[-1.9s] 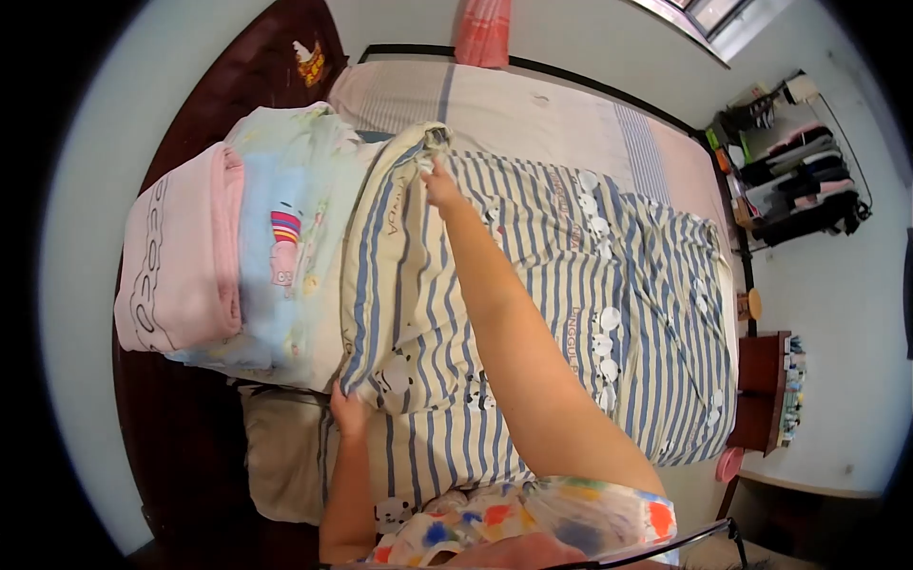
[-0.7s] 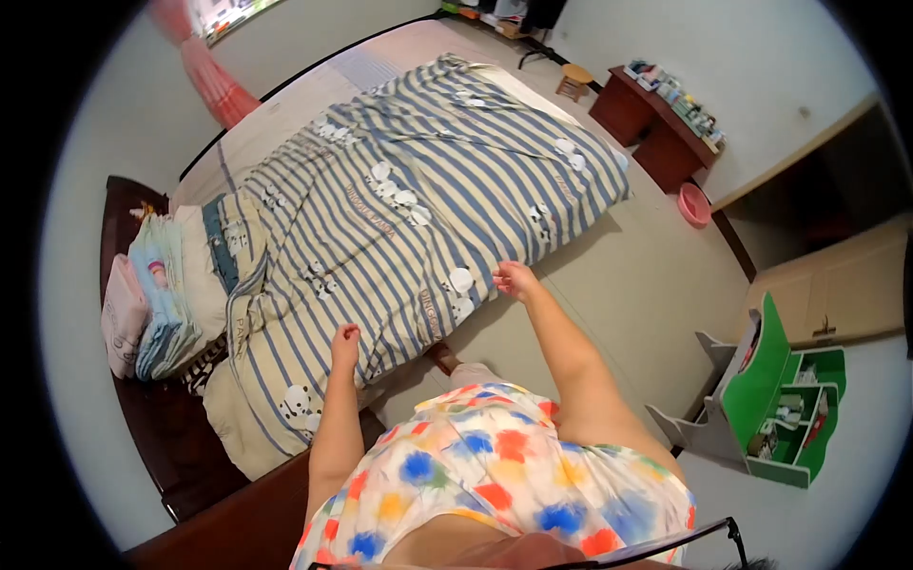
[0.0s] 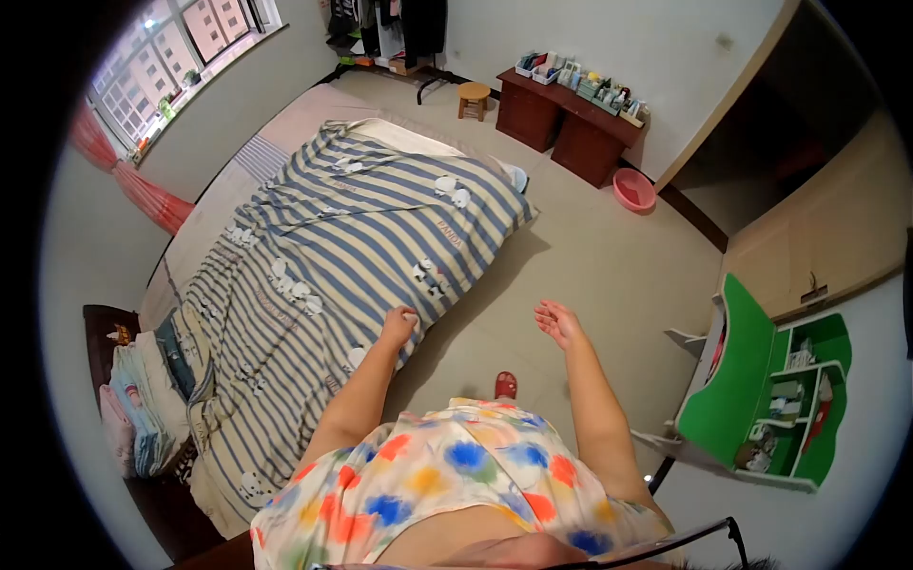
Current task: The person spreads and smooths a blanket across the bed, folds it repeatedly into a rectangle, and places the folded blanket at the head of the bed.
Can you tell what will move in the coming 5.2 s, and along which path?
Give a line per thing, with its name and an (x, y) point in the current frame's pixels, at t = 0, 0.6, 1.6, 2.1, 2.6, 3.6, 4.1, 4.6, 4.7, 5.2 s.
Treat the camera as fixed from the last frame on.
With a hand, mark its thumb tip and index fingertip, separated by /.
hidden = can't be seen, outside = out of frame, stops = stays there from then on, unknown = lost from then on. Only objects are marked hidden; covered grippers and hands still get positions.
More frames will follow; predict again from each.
blue and cream striped panda blanket: (307, 278) (307, 278) (307, 278) (409, 211) (416, 199) (395, 188) (370, 173) stops
left hand: (411, 318)/(408, 312) (460, 211)/(456, 213) (499, 201)/(496, 207) (512, 182)/(496, 187) (507, 189)/(500, 190) (528, 165)/(523, 167) (469, 136)/(461, 137) (427, 128)/(418, 131) (425, 131)/(414, 134) (411, 145)/(406, 148)
right hand: (549, 302)/(542, 301) (568, 171)/(560, 174) (484, 149)/(486, 155) (488, 166)/(484, 169) (483, 164)/(480, 170) (486, 139)/(481, 144) (441, 123)/(436, 124) (394, 128)/(392, 132) (388, 128)/(385, 132) (405, 130)/(406, 130)

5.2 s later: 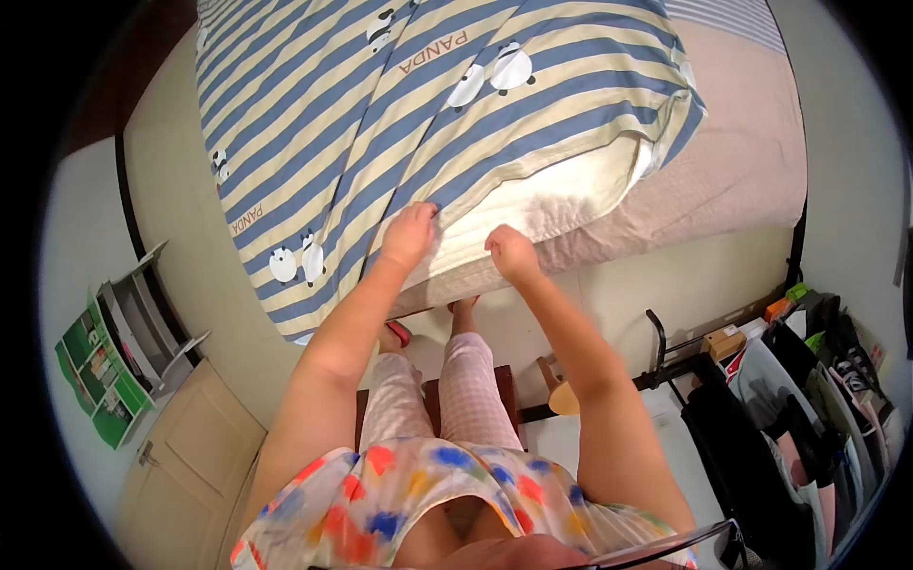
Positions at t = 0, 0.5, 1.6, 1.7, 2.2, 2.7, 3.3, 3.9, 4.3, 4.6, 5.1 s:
blue and cream striped panda blanket: (392, 85) (392, 93) (388, 106) (391, 100) (398, 74) (414, 29) (454, 43) (473, 67) (443, 85) (425, 55) outside
left hand: (430, 225)/(434, 211) (441, 260)/(450, 234) (395, 220)/(412, 195) (403, 235)/(421, 211) (434, 288)/(445, 267) (503, 269)/(513, 233) (538, 261)/(528, 230) (487, 268)/(482, 246) (443, 267)/(439, 260) (458, 300)/(452, 288) (410, 338)/(388, 322)
right hand: (494, 244)/(492, 244) (517, 265)/(511, 259) (478, 280)/(471, 276) (490, 287)/(485, 282) (517, 292)/(512, 283) (656, 205)/(657, 188) (685, 136)/(672, 128) (698, 195)/(696, 189) (628, 217)/(622, 209) (638, 228)/(631, 216) (613, 249)/(596, 227)

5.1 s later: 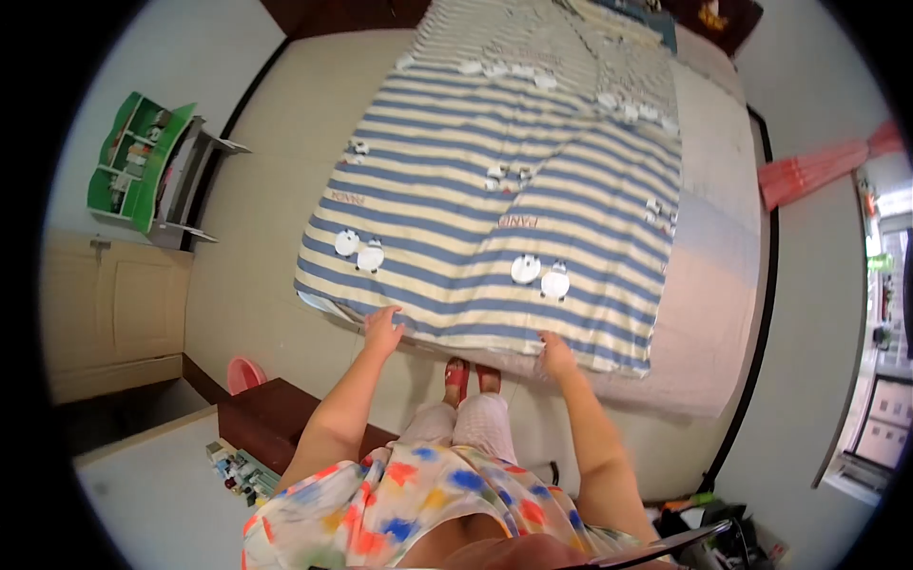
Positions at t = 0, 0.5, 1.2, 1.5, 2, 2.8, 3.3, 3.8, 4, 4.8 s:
blue and cream striped panda blanket: (521, 135) (504, 113) (504, 113) (504, 113) (504, 113) (445, 130) (441, 81) (448, 78) (448, 81) (444, 90)
left hand: (402, 327)/(398, 310) (336, 307)/(328, 292) (243, 277)/(242, 264) (259, 270)/(258, 260) (290, 251)/(290, 245) (285, 236)/(286, 242) (243, 213)/(247, 221) (282, 138)/(294, 133) (302, 113)/(307, 116) (276, 125)/(280, 127)
right hand: (545, 351)/(541, 333) (490, 288)/(478, 276) (342, 277)/(337, 267) (353, 275)/(349, 264) (322, 274)/(321, 268) (269, 257)/(281, 250) (240, 230)/(247, 222) (228, 229)/(231, 221) (217, 236)/(220, 228) (229, 287)/(233, 283)

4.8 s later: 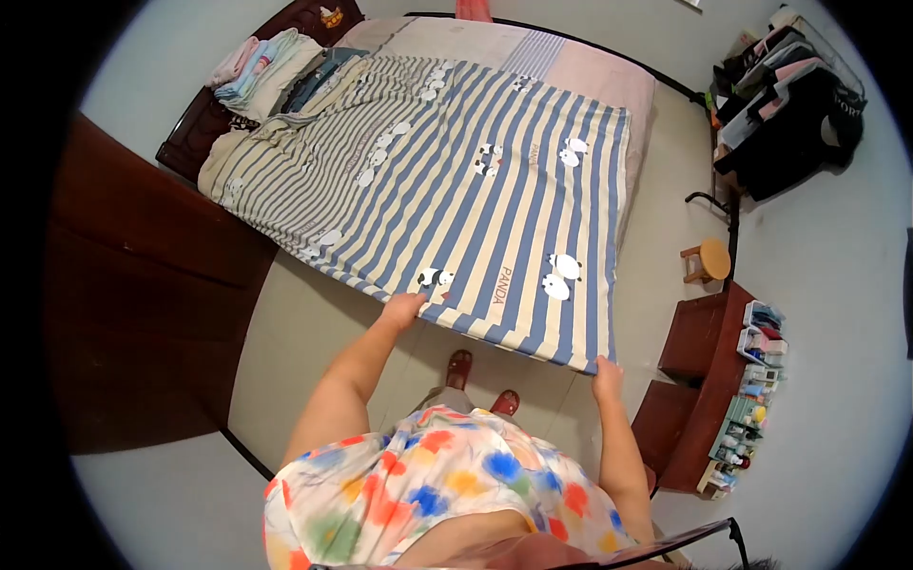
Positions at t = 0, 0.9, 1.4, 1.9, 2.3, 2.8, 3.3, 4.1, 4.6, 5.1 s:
blue and cream striped panda blanket: (421, 171) (426, 163) (443, 155) (453, 159) (453, 166) (422, 151) (422, 151) (422, 151) (309, 107) (318, 118)
left hand: (414, 310)/(421, 303) (408, 206)/(413, 202) (459, 157)/(458, 154) (486, 150)/(485, 144) (471, 204)/(471, 185) (462, 185)/(463, 177) (293, 205)/(291, 190) (218, 216)/(211, 214) (218, 173)/(210, 172) (231, 178)/(227, 181)
right hand: (600, 374)/(597, 366) (591, 315)/(591, 312) (609, 216)/(607, 215) (607, 191)/(609, 188) (530, 221)/(548, 208) (534, 219)/(542, 209) (403, 219)/(406, 213) (303, 182)/(306, 177) (276, 138)/(279, 134) (276, 147)/(283, 143)

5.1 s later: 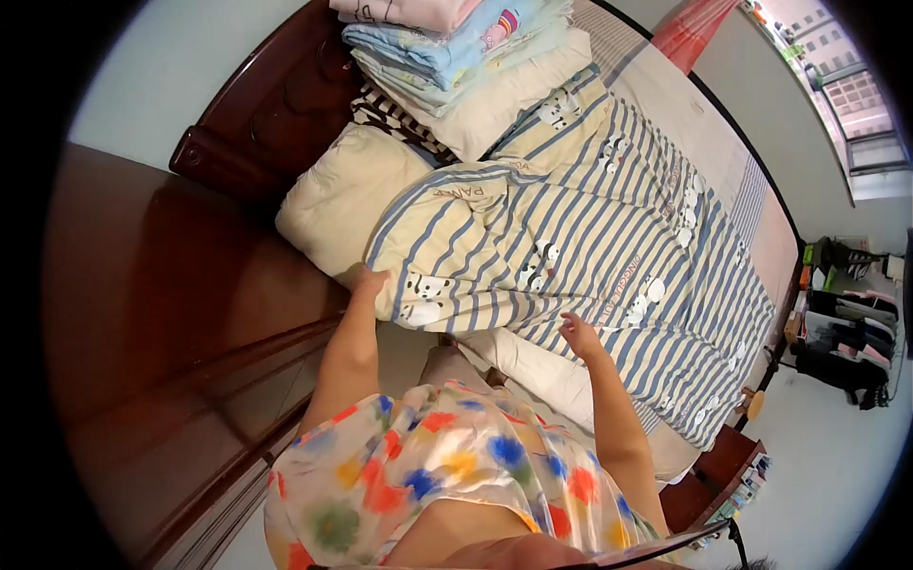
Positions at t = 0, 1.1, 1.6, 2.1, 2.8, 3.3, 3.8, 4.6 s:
blue and cream striped panda blanket: (606, 271) (656, 256) (641, 261) (636, 258) (632, 235) (619, 220) (612, 206) (633, 258)
left hand: (388, 274)/(366, 263) (515, 233)/(513, 221) (427, 175)/(439, 154) (403, 188)/(419, 184) (391, 220)/(394, 207) (418, 223)/(399, 210) (406, 215)/(403, 213) (395, 206)/(399, 199)
right hand: (559, 330)/(563, 316) (565, 370)/(553, 345) (555, 347)/(549, 325) (601, 189)/(601, 185) (504, 172)/(503, 147) (507, 155)/(505, 158) (503, 140)/(503, 135) (540, 296)/(543, 279)

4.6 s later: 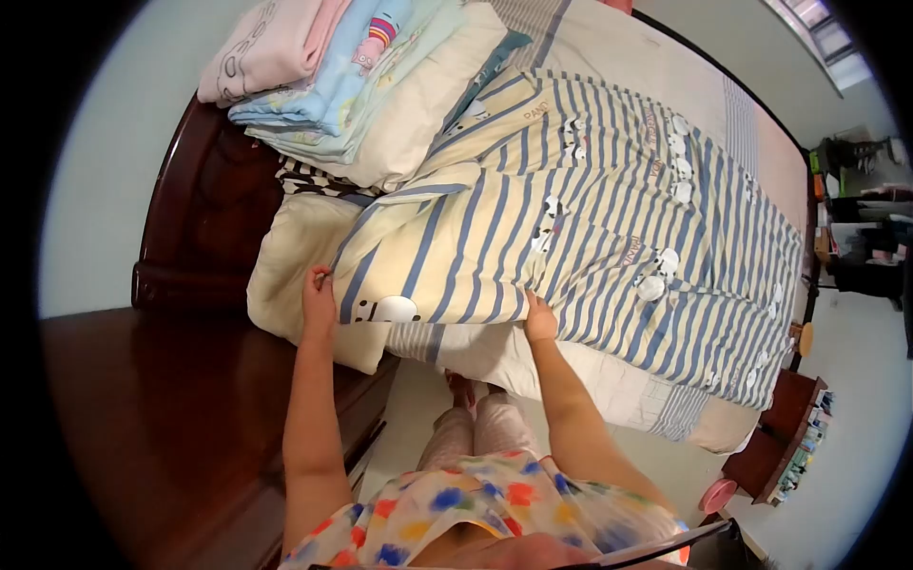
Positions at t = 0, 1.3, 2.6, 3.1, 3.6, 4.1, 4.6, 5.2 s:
blue and cream striped panda blanket: (621, 242) (569, 274) (574, 207) (560, 204) (568, 232) (548, 290) (578, 323) (597, 311)
left hand: (329, 278)/(330, 269) (354, 327)/(345, 321) (393, 243)/(365, 230) (396, 248)/(374, 230) (390, 233)/(371, 228) (371, 246)/(397, 252) (411, 275)/(410, 265) (373, 285)/(368, 267)
right hand: (531, 312)/(529, 292) (422, 258)/(425, 252) (473, 183)/(472, 152) (493, 136)/(487, 126) (476, 184)/(487, 179) (395, 247)/(403, 248) (417, 344)/(406, 297) (595, 273)/(589, 263)

